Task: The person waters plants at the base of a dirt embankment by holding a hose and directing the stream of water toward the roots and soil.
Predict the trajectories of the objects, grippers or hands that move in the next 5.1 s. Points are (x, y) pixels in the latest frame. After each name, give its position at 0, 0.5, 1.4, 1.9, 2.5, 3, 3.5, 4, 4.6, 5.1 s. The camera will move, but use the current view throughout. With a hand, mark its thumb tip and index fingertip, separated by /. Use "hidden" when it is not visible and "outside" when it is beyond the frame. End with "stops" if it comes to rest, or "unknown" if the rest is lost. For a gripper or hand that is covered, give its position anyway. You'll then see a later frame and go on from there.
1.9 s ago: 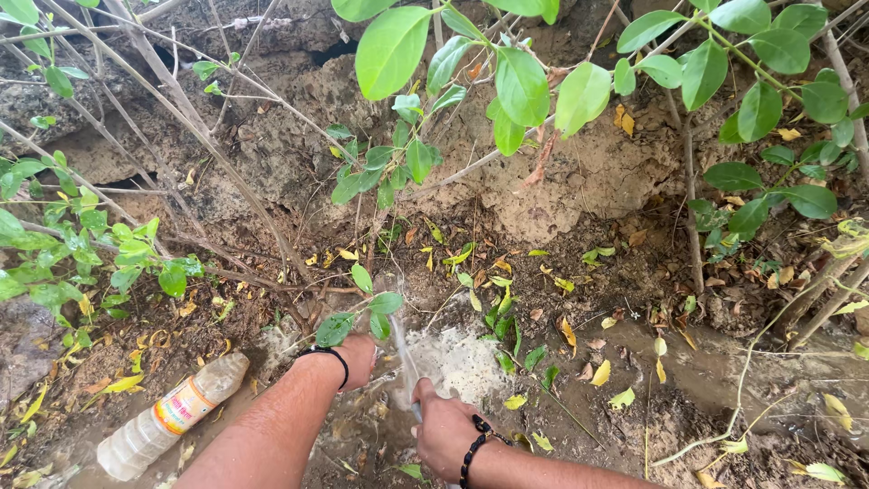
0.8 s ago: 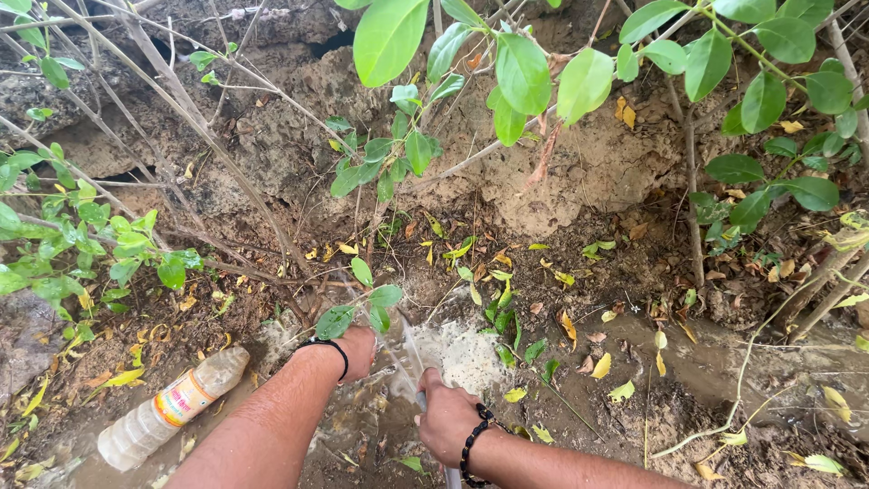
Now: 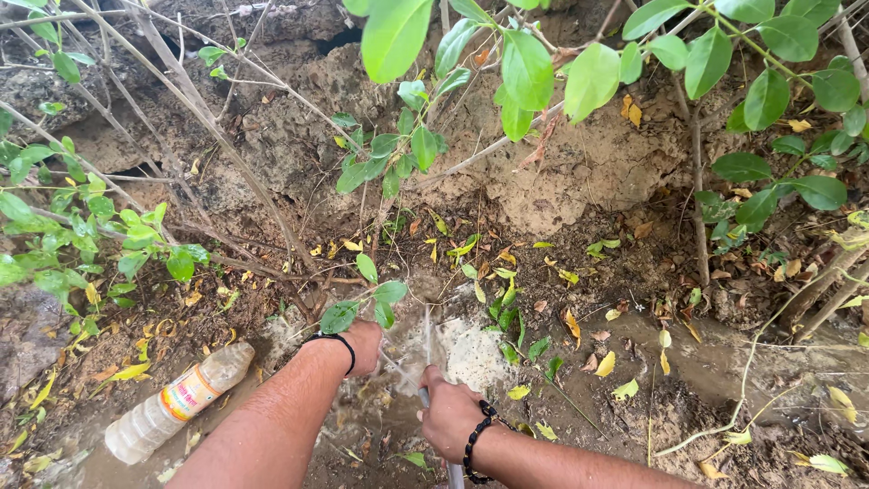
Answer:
grey garden hose: (440, 441) (444, 441) (450, 465) (451, 467) (457, 462) (460, 461) (461, 455) (458, 454) (461, 459) (463, 465)
left hand: (368, 357)/(363, 350) (371, 360)/(367, 346) (361, 364)/(363, 357) (364, 360)/(364, 353) (360, 362)/(362, 358) (362, 358)/(366, 356) (340, 363)/(339, 360) (333, 339)/(339, 331) (374, 360)/(367, 345) (273, 375)/(280, 363)
right hand: (422, 415)/(425, 391) (426, 416)/(429, 392) (421, 406)/(421, 382) (440, 419)/(431, 397) (442, 406)/(446, 394) (446, 395)/(449, 383) (445, 391)/(449, 378) (440, 395)/(442, 383) (433, 397)/(435, 386) (426, 399)/(427, 391)

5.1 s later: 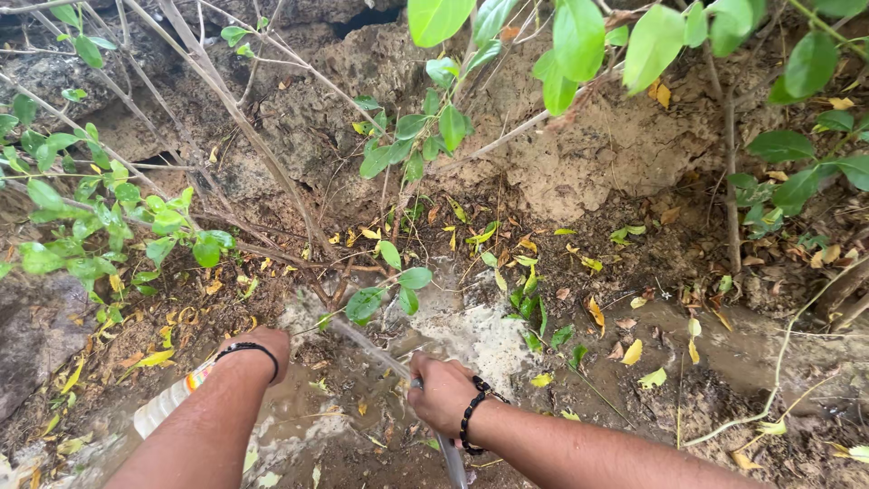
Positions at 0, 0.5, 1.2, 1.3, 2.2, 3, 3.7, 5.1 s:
grey garden hose: (451, 458) (442, 463) (401, 381) (401, 381) (401, 448) (370, 374) (396, 410) (355, 429)
small red-handled metal tool: hidden hidden (383, 411) (382, 410) (368, 393) (378, 384) (387, 375) hidden
left hand: (261, 369)/(269, 356) (260, 373)/(266, 362) (392, 369)/(404, 377) (392, 367)/(404, 375) (367, 348)/(383, 356) (365, 361)/(380, 352) (390, 358)/(395, 348) (368, 352)/(372, 350)
right hand: (414, 392)/(416, 383) (409, 401)/(409, 386) (389, 387)/(405, 372) (395, 385)/(405, 367) (374, 365)/(382, 352) (358, 386)/(361, 346) (390, 365)/(392, 338) (479, 391)/(473, 374)

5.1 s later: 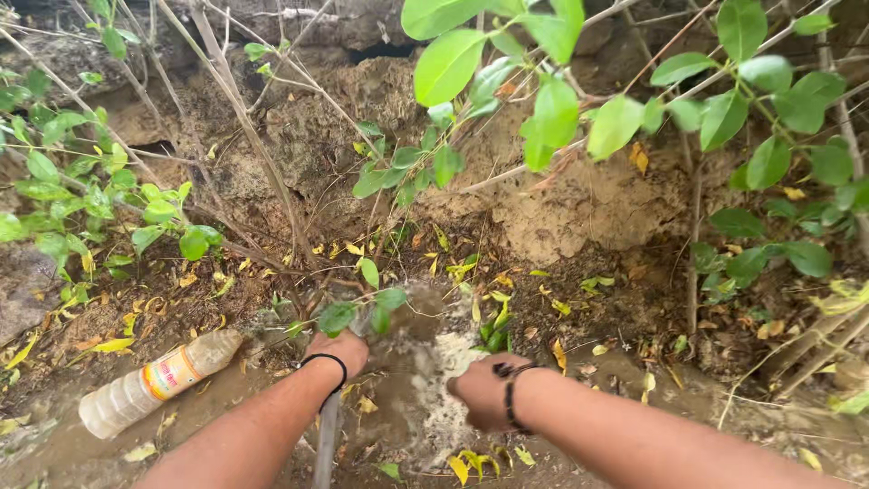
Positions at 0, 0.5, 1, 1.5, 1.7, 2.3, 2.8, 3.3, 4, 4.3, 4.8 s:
grey garden hose: (327, 437) (327, 434) (310, 427) (325, 424) (357, 428) (379, 410) (411, 434) (384, 410) (359, 408) stops
small red-handled metal tool: hidden hidden hidden hidden hidden (364, 405) (393, 438) (368, 402) (342, 394) stops
left hand: (354, 359)/(356, 358) (345, 353)/(342, 350) (336, 356)/(330, 343) (346, 353)/(342, 344) (382, 366)/(377, 354) (392, 381)/(387, 355) (423, 427)/(410, 390) (396, 384)/(383, 356) (364, 379)/(352, 376) (366, 379)/(352, 370) (369, 384)/(358, 375)
right hand: (476, 417)/(469, 399) (500, 418)/(488, 407) (500, 413)/(493, 400) (490, 404)/(481, 390) (458, 396)/(450, 371) (452, 391)/(452, 380) (448, 392)/(453, 380) (448, 389)/(448, 373) (437, 385)/(436, 372) stops

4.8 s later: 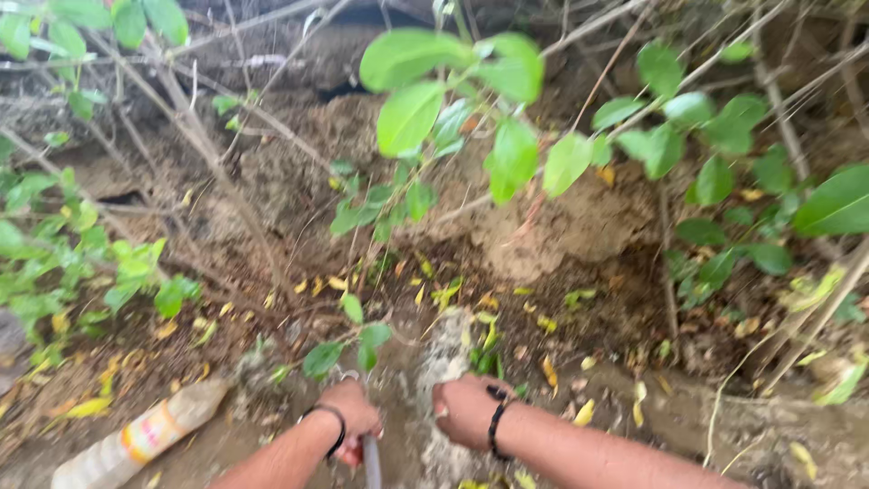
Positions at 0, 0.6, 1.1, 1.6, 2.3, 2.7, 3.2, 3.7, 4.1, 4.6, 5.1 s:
grey garden hose: (371, 459) (373, 448) (365, 450) (368, 462) (370, 476) (371, 475) (371, 477) (368, 477) (394, 485) (369, 479) (327, 473)
small red-handled metal tool: (352, 450) (354, 444) (344, 439) (347, 447) (346, 449) (348, 446) (346, 448) (341, 447) (376, 462) (347, 445) (300, 438)
left hand: (378, 430)/(366, 422) (377, 425)/(362, 416) (368, 421)/(356, 429) (375, 431)/(361, 436) (373, 430)/(360, 432) (374, 429)/(361, 431) (373, 431)/(360, 433) (369, 432)/(356, 429) (399, 444)/(386, 416) (367, 428)/(359, 425) (321, 415)/(312, 423)
right hand: (443, 424)/(443, 414) (451, 423)/(451, 407) (454, 424)/(453, 408) (455, 430)/(454, 415) (453, 433)/(452, 419) (456, 430)/(456, 417) (452, 431)/(454, 418) (454, 431)/(455, 419) (464, 426)/(463, 412) (462, 420)/(461, 408) (444, 425)/(445, 411)

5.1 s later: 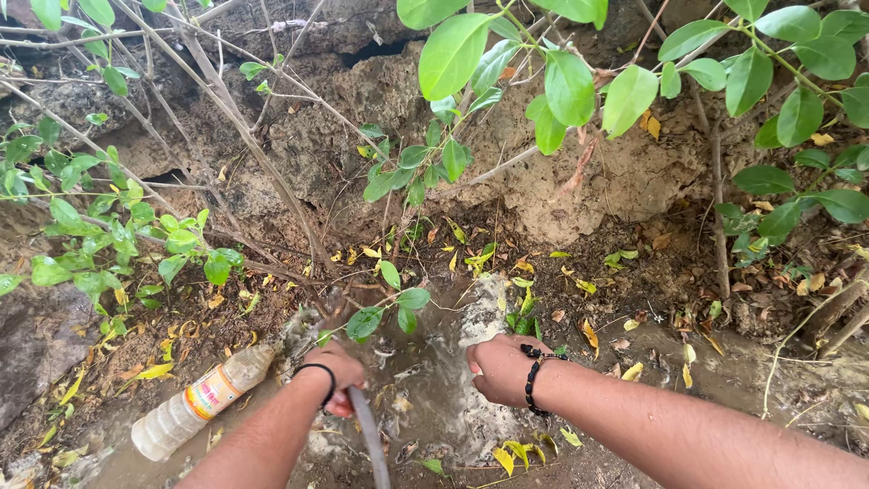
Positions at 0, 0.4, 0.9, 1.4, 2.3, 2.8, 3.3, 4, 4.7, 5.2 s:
grey garden hose: (369, 432) (334, 435) (396, 440) (428, 447) (416, 422) (427, 431) (399, 436) (431, 436) (438, 441) (437, 440)
small red-handled metal tool: (341, 401) (295, 408) (371, 406) (408, 427) (399, 382) (410, 399) (376, 404) (415, 408) stops
left hand: (360, 379)/(352, 386) (314, 385)/(306, 396) (390, 385)/(380, 389) (429, 410)/(413, 377) (414, 358)/(402, 337) (429, 382)/(417, 384) (397, 384)/(385, 374) (436, 391)/(420, 360) (443, 394)/(427, 360) (443, 394)/(428, 361)
right hand: (479, 386)/(480, 373) (482, 386)/(481, 373) (485, 393)/(486, 381) (497, 393)/(493, 384) stops

